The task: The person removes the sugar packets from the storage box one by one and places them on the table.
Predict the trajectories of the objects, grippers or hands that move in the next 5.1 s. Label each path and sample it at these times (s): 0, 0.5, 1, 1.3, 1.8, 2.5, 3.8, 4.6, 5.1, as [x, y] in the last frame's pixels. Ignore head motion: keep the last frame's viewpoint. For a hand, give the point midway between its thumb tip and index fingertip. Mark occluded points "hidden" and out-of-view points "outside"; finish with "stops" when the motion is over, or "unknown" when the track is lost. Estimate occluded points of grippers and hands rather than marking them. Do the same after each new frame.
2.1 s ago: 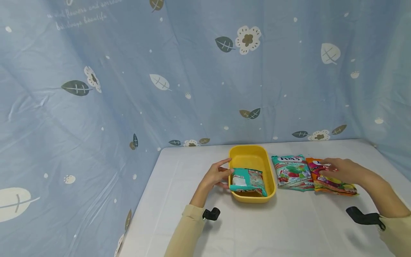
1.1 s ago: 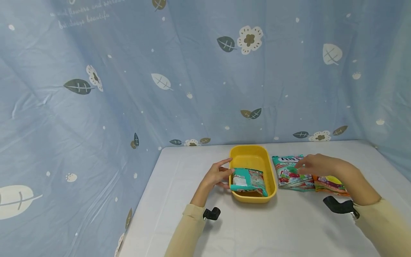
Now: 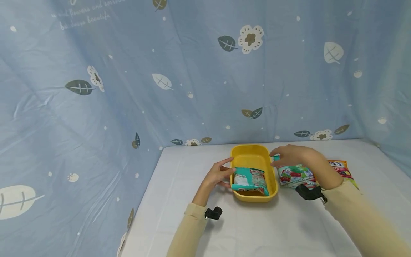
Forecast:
right hand: [270, 164] [258, 166] [253, 173] [252, 175] [254, 176] [256, 171] [250, 167] [250, 165] [251, 162]

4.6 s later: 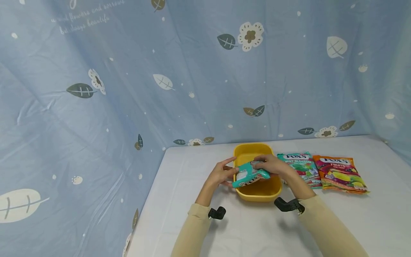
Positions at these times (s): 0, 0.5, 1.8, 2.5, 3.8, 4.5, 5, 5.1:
teal Fox's mint candy bag: [250, 174] [250, 173] [254, 166] [258, 164] [280, 165] [298, 171] [309, 179] [311, 182]
right hand: [253, 164] [254, 161] [256, 151] [259, 148] [283, 148] [304, 155] [317, 165] [321, 167]

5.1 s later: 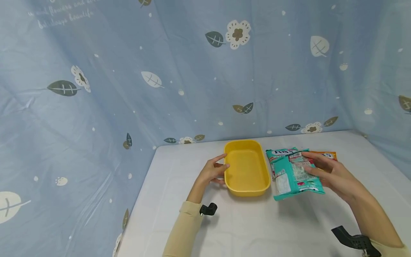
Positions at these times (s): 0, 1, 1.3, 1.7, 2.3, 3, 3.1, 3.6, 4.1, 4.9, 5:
teal Fox's mint candy bag: [297, 176] [297, 194] [297, 195] [298, 197] [300, 200] stops
right hand: [306, 162] [306, 180] [306, 181] [307, 183] [306, 187] stops

